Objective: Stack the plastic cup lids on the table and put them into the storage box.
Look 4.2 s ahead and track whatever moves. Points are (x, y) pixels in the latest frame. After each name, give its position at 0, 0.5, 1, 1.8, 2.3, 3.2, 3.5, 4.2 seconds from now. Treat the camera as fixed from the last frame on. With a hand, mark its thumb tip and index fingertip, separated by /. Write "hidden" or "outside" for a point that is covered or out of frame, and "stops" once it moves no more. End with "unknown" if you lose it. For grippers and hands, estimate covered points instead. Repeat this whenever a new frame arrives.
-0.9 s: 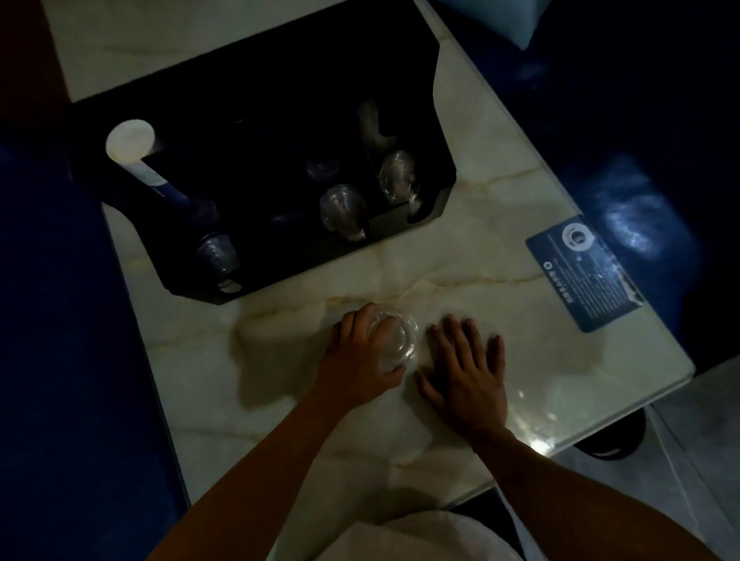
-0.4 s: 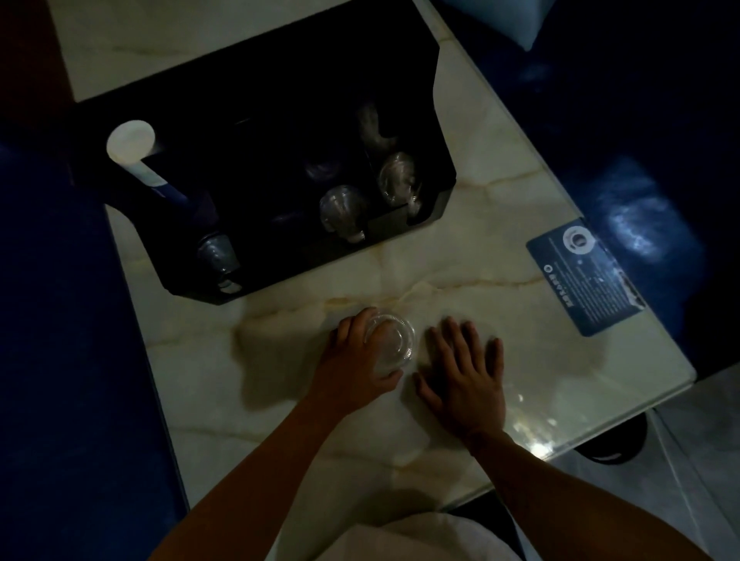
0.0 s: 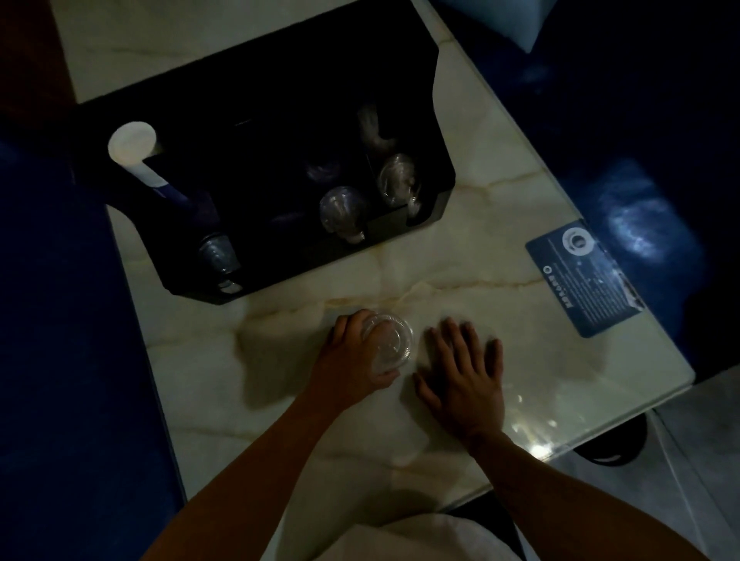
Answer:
stack of clear plastic cup lids: (385, 341) (374, 346) (310, 338) (190, 244) (209, 259) stops
left hand: (395, 375)/(386, 323) (385, 376)/(370, 327) (323, 370)/(301, 312) (208, 282)/(186, 220) (220, 286)/(210, 231) (226, 287)/(212, 246) (220, 279)/(206, 249) (219, 281)/(213, 248)
right hand: (416, 374)/(437, 329) (416, 375)/(438, 328) (414, 375)/(437, 329) (323, 346)/(332, 297) stops

